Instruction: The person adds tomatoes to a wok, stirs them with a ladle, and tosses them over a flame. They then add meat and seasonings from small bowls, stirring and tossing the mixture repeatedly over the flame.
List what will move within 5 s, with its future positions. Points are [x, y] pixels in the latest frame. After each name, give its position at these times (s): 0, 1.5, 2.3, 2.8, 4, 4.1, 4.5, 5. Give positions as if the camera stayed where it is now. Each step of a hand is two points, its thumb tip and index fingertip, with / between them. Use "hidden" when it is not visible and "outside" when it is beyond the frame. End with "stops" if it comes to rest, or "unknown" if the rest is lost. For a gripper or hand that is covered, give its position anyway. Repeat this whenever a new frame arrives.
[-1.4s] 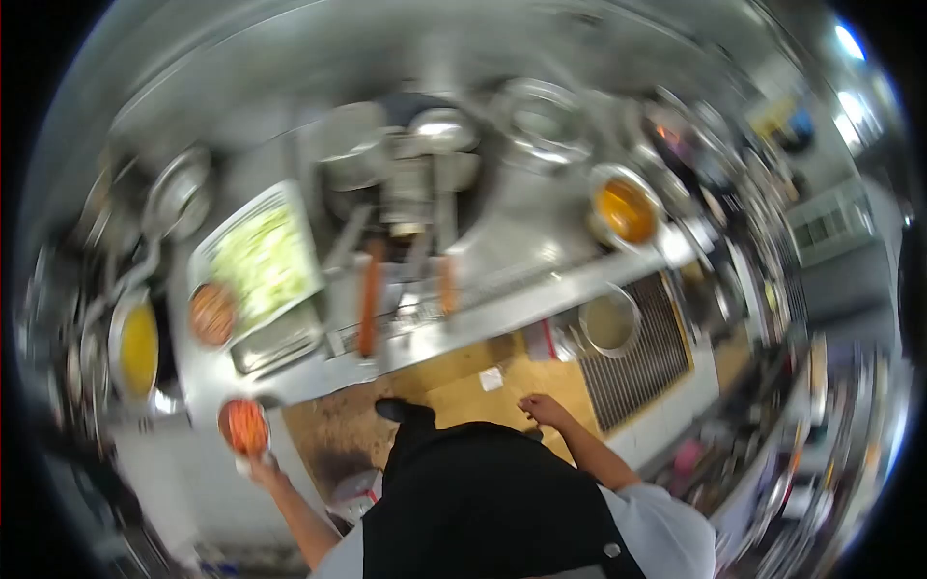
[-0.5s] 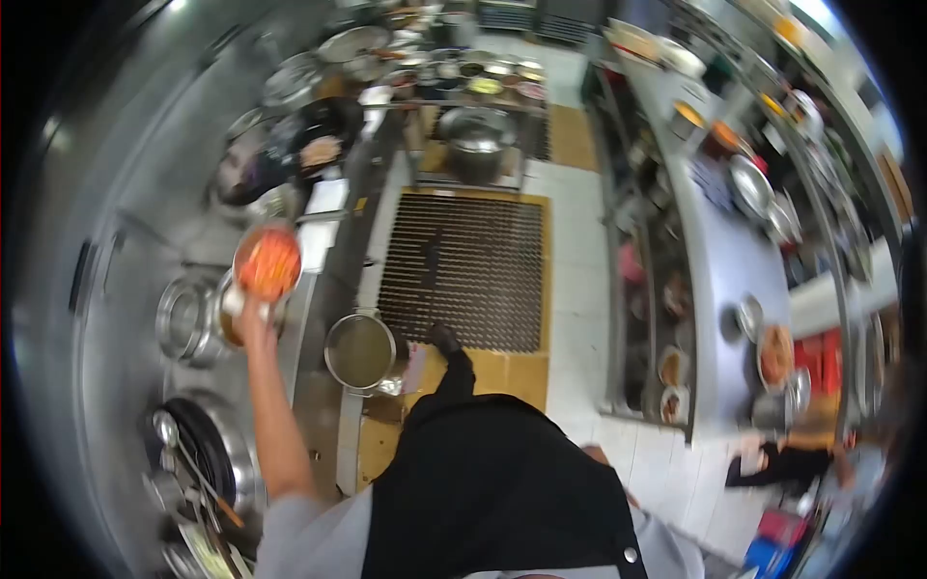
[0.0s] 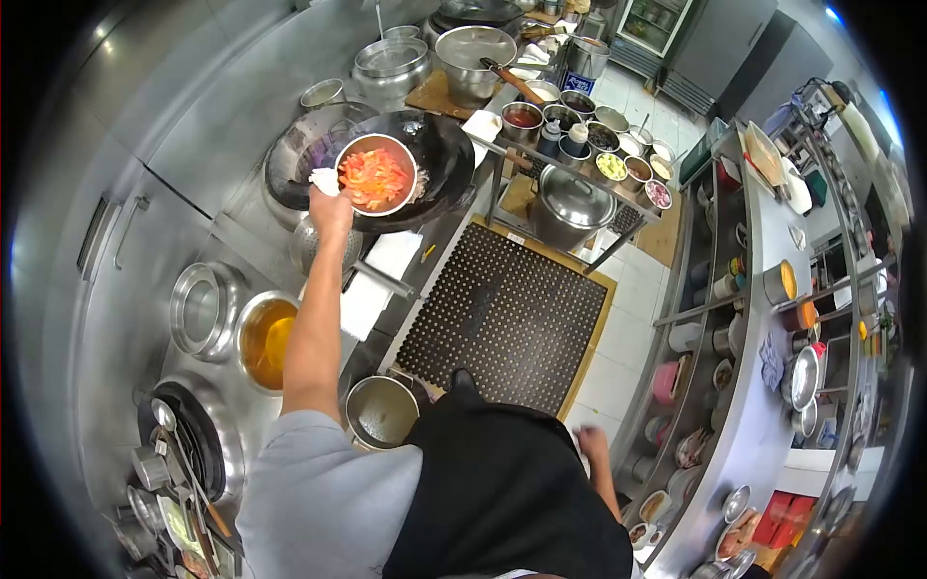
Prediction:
small steel bowl of tomato slices: [375, 174] [326, 143] [311, 173] [332, 173] [486, 187] [546, 217] [716, 369] [748, 421]
crumpled white cloth: [324, 181] [297, 161] [281, 203] [300, 195] [440, 214] [488, 235] [591, 311] [597, 304]
left hand: [346, 186]/[329, 178] [312, 164]/[294, 169] [296, 199]/[279, 208] [315, 195]/[299, 204] [455, 210]/[440, 205] [499, 238]/[485, 231] [601, 323]/[595, 309] [606, 306]/[602, 299]
right hand: [573, 426]/[577, 429] [348, 163]/[345, 152] [344, 163]/[344, 153] [352, 164]/[351, 160] [512, 185]/[511, 186] [569, 214]/[566, 215] [719, 387]/[720, 387] [730, 423]/[715, 424]

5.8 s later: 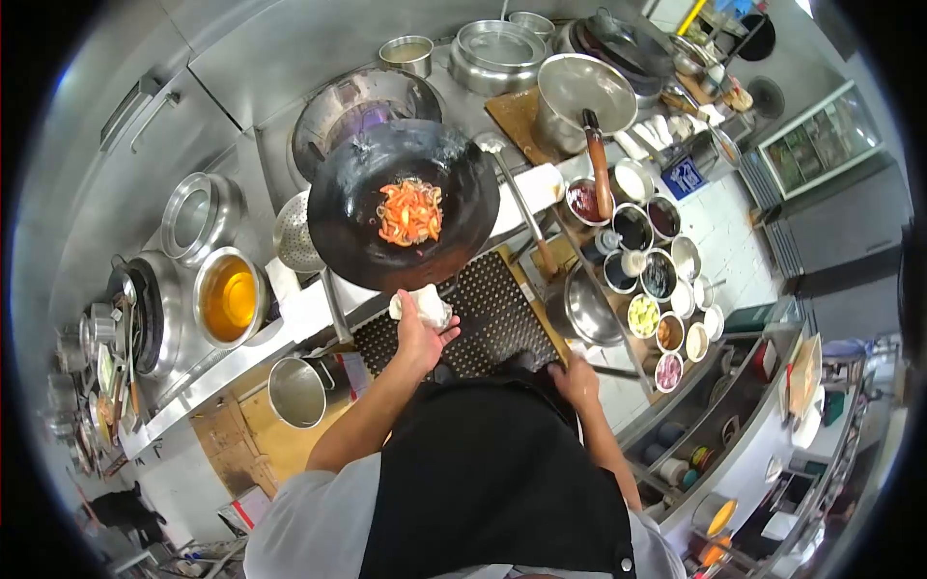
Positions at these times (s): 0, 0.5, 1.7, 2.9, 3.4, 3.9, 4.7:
crumpled white cloth: [424, 307] [410, 284] [346, 185] [335, 184] [370, 235] [411, 331] [535, 571]
black wok: [404, 204] [404, 204] [354, 122] [357, 122] [370, 148] [398, 204] [398, 204]
long steel ladle with wooden handle: [519, 200] [516, 173] [391, 152] [445, 116] [460, 216] [479, 266] hidden
left hand: [400, 288]/[438, 294] [419, 269]/[418, 272] [352, 175]/[359, 178] [350, 172]/[353, 175] [377, 221]/[381, 222] [407, 315]/[420, 316] [538, 566]/[532, 569]
right hand: [552, 366]/[566, 352] [524, 228]/[532, 225] [428, 178]/[418, 162] [439, 142]/[440, 122] [500, 249]/[483, 218] [507, 296]/[486, 267] [502, 274]/[506, 254]

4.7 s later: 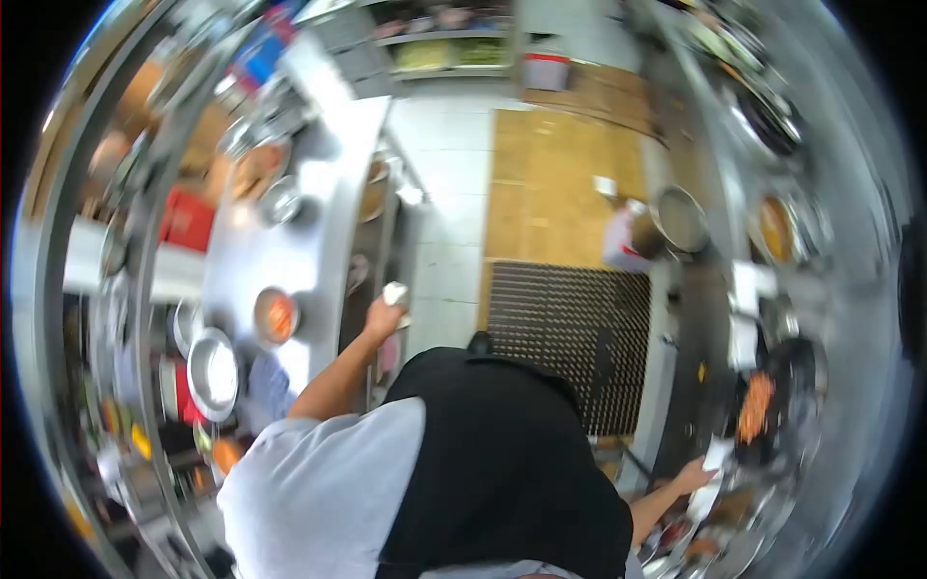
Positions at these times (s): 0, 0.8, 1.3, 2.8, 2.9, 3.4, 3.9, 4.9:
small steel bowl of tomato slices: [277, 314] [316, 262] [682, 361] [706, 292] [642, 268] [322, 276] [317, 265] [808, 342]
crumpled white cloth: [395, 298] [289, 291] [655, 317] [679, 277] [607, 280] hidden hidden [794, 309]
long steel ladle with wooden handle: hidden hidden [688, 481] [688, 481] [688, 481] [688, 481] [708, 495] [751, 447]
left hand: [403, 307]/[398, 296] [310, 284]/[299, 275] [656, 342]/[667, 323] [686, 296]/[682, 285] [620, 279]/[616, 270] [350, 292]/[341, 287] [349, 284]/[343, 281] [795, 330]/[796, 318]
right hand: [699, 452]/[703, 460] [555, 334]/[564, 318] [669, 352]/[687, 344] [784, 425]/[785, 421] [732, 413]/[733, 405] [661, 488]/[647, 478] [702, 484]/[703, 487] [747, 470]/[754, 468]

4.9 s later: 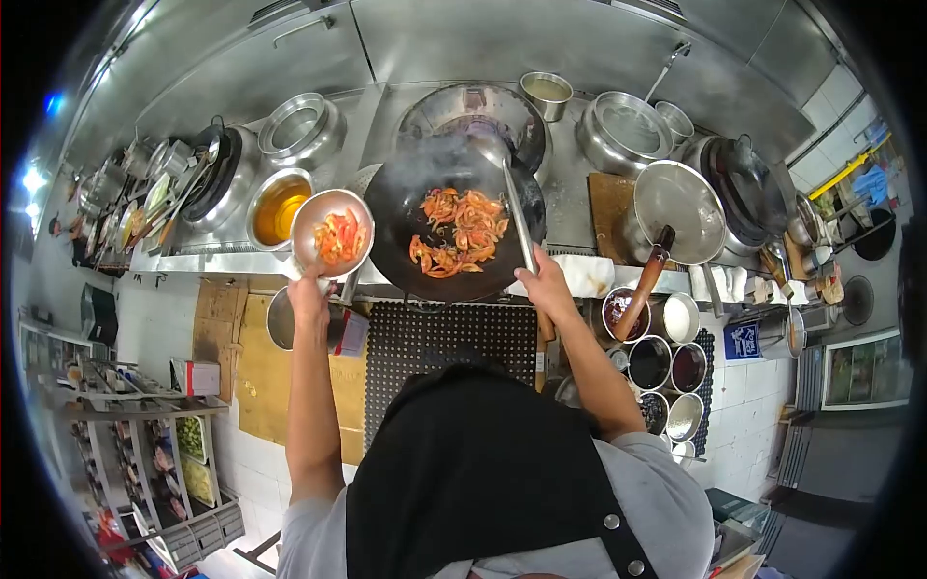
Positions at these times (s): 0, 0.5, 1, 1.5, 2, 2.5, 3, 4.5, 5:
small steel bowl of tomato slices: [332, 233] [310, 241] [303, 261] [335, 237] [373, 208] [389, 205] [353, 262] [656, 147] [357, 300]
crumpled white cloth: [295, 271] [289, 267] [288, 284] [303, 264] [319, 235] [337, 235] [315, 284] [596, 122] [327, 326]
long steel ladle with wooden handle: [519, 220] [511, 272] [488, 330] [485, 295] [545, 242] [514, 256] [486, 254] [500, 280] [500, 280]
left hand: [319, 262]/[313, 253] [312, 261]/[309, 253] [308, 282]/[307, 275] [328, 261]/[323, 252] [347, 233]/[339, 222] [363, 238]/[351, 224] [343, 285]/[326, 272] [600, 147]/[589, 124] [352, 323]/[349, 311]
right hand: [517, 279]/[523, 253] [505, 326]/[505, 292] [495, 395]/[504, 357] [494, 343]/[504, 309] [551, 300]/[557, 264] [525, 308]/[532, 276] [494, 302]/[501, 263] [560, 151]/[605, 131] [529, 224]/[542, 193]

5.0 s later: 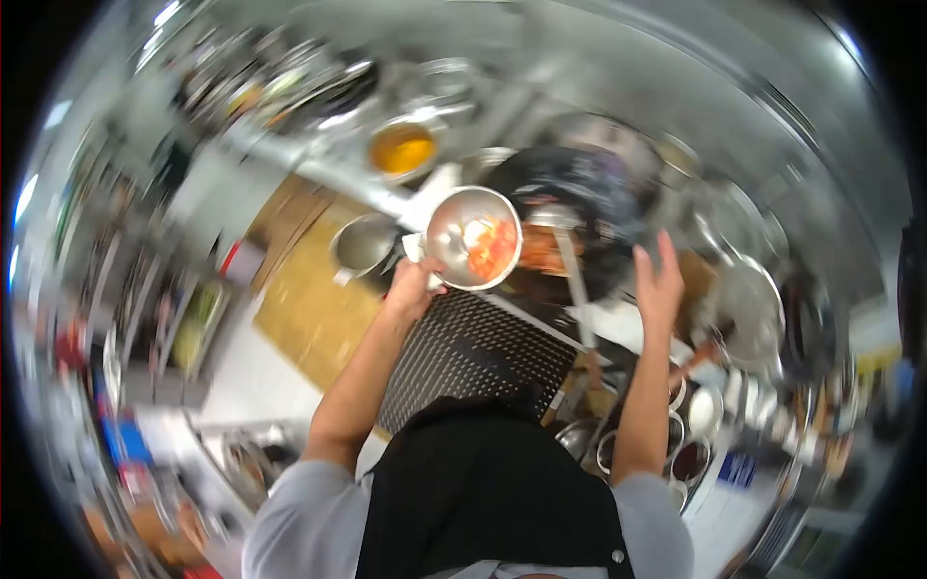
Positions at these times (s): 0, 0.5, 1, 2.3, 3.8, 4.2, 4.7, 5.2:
small steel bowl of tomato slices: [474, 237] [252, 522] outside hidden hidden hidden hidden hidden
crumpled white cloth: [417, 255] [275, 545] [303, 553] [530, 191] [541, 172] [492, 210] [493, 213] [503, 189]
black wok: [558, 224] [558, 224] [558, 224] [584, 158] [596, 159] stops
long steel ladle with wooden handle: [575, 289] [575, 289] [575, 289] [605, 206] [710, 225] [734, 201] [721, 222] [691, 251]
left hand: [442, 264]/[443, 253] [275, 530]/[274, 529] [291, 537]/[301, 539] [543, 188]/[541, 194] [550, 164]/[553, 176] [503, 207]/[502, 208] [503, 209]/[500, 210] [511, 189]/[516, 190]
right hand: [635, 252]/[655, 233] [462, 426]/[465, 413] [493, 335]/[501, 314] [601, 247]/[610, 226] [685, 233]/[693, 240] [731, 191]/[729, 193] [716, 223]/[714, 222] [676, 266]/[679, 264]

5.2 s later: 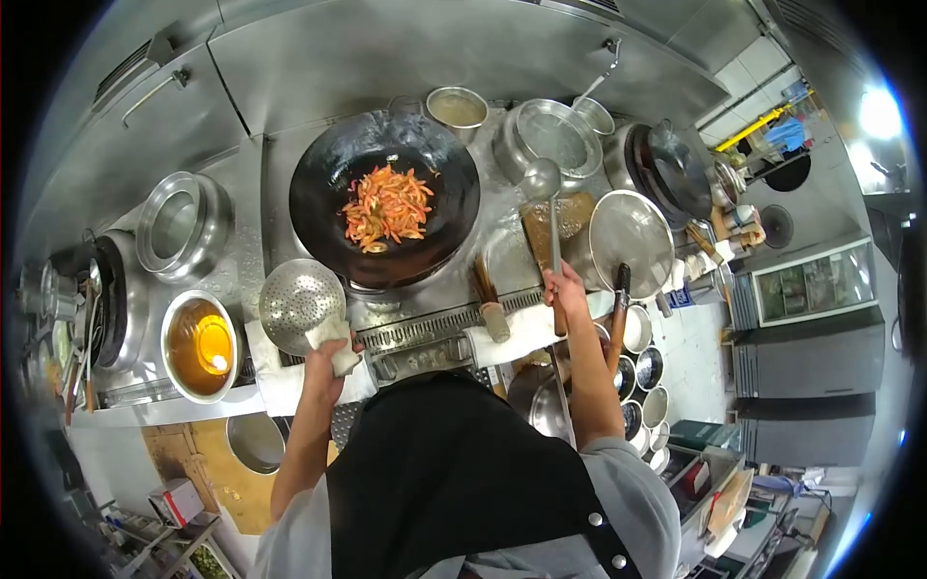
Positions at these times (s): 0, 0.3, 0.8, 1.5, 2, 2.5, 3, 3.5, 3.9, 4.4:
crumpled white cloth: [333, 342] [352, 335] [319, 354] [314, 357] [354, 282] [372, 380] [405, 469] [343, 549] outside outside
black wok: [385, 200] [385, 200] [385, 200] [385, 200] [385, 201] [391, 260] [414, 327] stops
long steel ladle with wooden handle: [553, 239] [525, 299] [431, 303] [423, 244] [433, 284] [522, 330] [522, 357] [522, 357] hidden hidden
left hand: [342, 339]/[343, 325] [355, 333]/[361, 325] [326, 344]/[331, 339] [312, 341]/[328, 343] [361, 272]/[371, 274] [385, 369]/[387, 366] [402, 460]/[416, 458] [354, 548]/[350, 546] outside outside
right hand: [549, 269]/[549, 262] [520, 334]/[540, 309] [476, 359]/[474, 316] [430, 284]/[436, 247] [439, 328]/[448, 289] [515, 375]/[531, 349] [510, 495]/[510, 482] [467, 510]/[469, 502] [373, 544]/[379, 525] [259, 531]/[268, 513]

